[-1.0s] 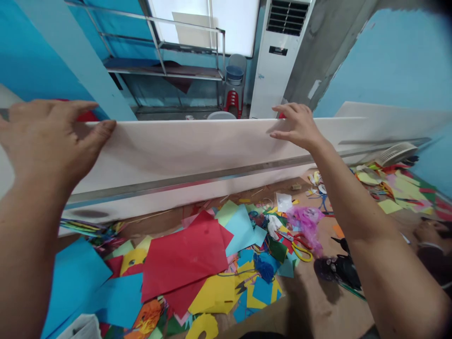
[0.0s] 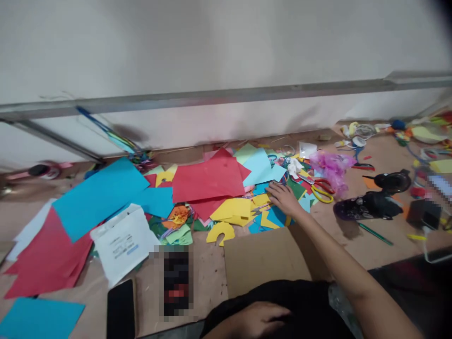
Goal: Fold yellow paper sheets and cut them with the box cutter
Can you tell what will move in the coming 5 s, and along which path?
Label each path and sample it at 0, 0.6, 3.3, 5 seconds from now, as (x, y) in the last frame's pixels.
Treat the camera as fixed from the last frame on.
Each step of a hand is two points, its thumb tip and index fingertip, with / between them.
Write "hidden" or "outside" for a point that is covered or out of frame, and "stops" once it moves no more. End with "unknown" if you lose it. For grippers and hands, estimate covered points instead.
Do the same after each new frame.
black water bottle: (367, 207) (367, 207) hidden (378, 224)
left hand: (286, 334)/(299, 315) (287, 329)/(286, 307) unknown
right hand: (269, 197)/(264, 190) (283, 223)/(276, 213) unknown

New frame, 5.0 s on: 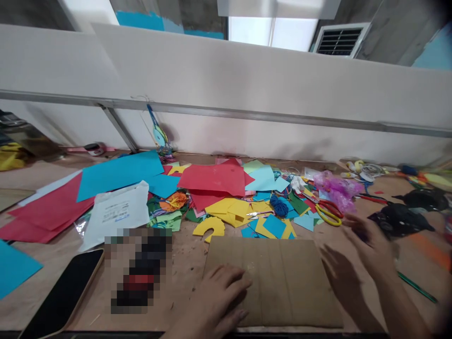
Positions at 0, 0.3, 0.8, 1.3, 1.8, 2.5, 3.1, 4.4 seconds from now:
blue yarn ball: (280, 206) (279, 207) (280, 206) (282, 188) (286, 144) (291, 164) stops
red paper sheets: (214, 180) (214, 180) (214, 180) (214, 180) (214, 180) (215, 177) (208, 175) (235, 166)
brown cardboard sheet: (272, 281) (272, 281) (264, 295) (260, 287) stops
left hand: (239, 306)/(252, 284) (238, 263)/(245, 240) (245, 252)/(247, 248) (252, 249)/(257, 241) (280, 242)/(276, 239) (270, 240)/(273, 234) (276, 240)/(273, 238) (261, 200)/(253, 186)
right hand: (344, 227)/(343, 215) (279, 213)/(274, 200) (282, 215)/(280, 199) (282, 191)/(280, 186) (287, 147)/(288, 142) (229, 186)/(228, 187) (227, 163)/(224, 163) (257, 184)/(257, 186)

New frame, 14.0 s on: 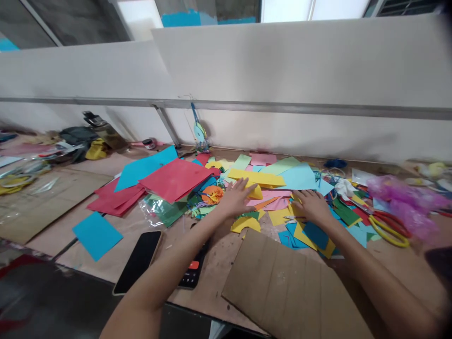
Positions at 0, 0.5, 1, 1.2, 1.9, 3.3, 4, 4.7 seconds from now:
yellow paper sheets: (256, 180) (252, 176) (252, 177) (251, 174) (249, 171) (248, 173) (241, 174) (250, 173)
light blue paper sheet: (298, 177) (293, 168) (296, 171) (292, 172) (294, 167) (292, 168) (274, 184) hidden
left hand: (251, 207)/(254, 184) (259, 207)/(258, 186) (256, 196)/(259, 188) (257, 193)/(258, 184) (261, 178)/(263, 178) (273, 187)/(266, 175) (265, 178)/(260, 181) (269, 186)/(269, 179)
right hand: (294, 201)/(291, 193) (289, 187)/(286, 173) (297, 184)/(294, 177) (297, 183)/(296, 179) (289, 178)/(290, 178) (284, 174)/(283, 174) (292, 175)/(291, 177) unknown

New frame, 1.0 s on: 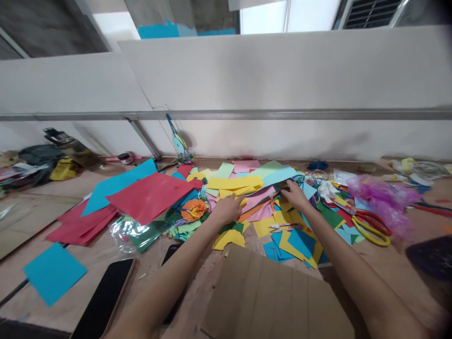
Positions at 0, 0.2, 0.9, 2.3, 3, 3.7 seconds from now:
yellow paper sheets: (235, 186) (234, 183) (233, 180) (231, 182) (224, 183) (233, 182)
light blue paper sheet: (280, 176) (275, 178) (277, 172) (274, 174) (259, 191) hidden
left hand: (241, 206)/(243, 197) (241, 203)/(242, 192) (244, 186)/(248, 185) (258, 195)/(251, 183) (248, 186)/(245, 189) (254, 194)/(253, 186)
right hand: (282, 189)/(279, 182) (282, 188)/(281, 184) (274, 183)/(275, 183) (267, 180)/(267, 180) (276, 180)/(276, 182) unknown

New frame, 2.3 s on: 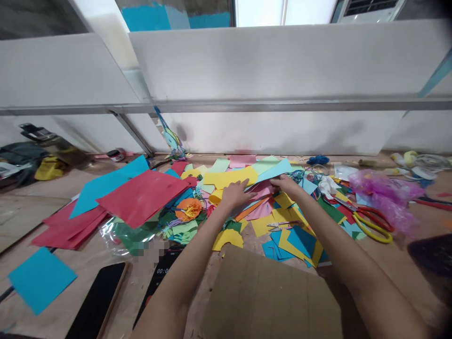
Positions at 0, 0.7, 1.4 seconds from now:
light blue paper sheet: (273, 170) (258, 189) hidden
left hand: (256, 193)/(249, 180) (246, 183)/(243, 186) (252, 192)/(251, 183)
right hand: (266, 177)/(266, 177) (275, 176)/(275, 178) unknown

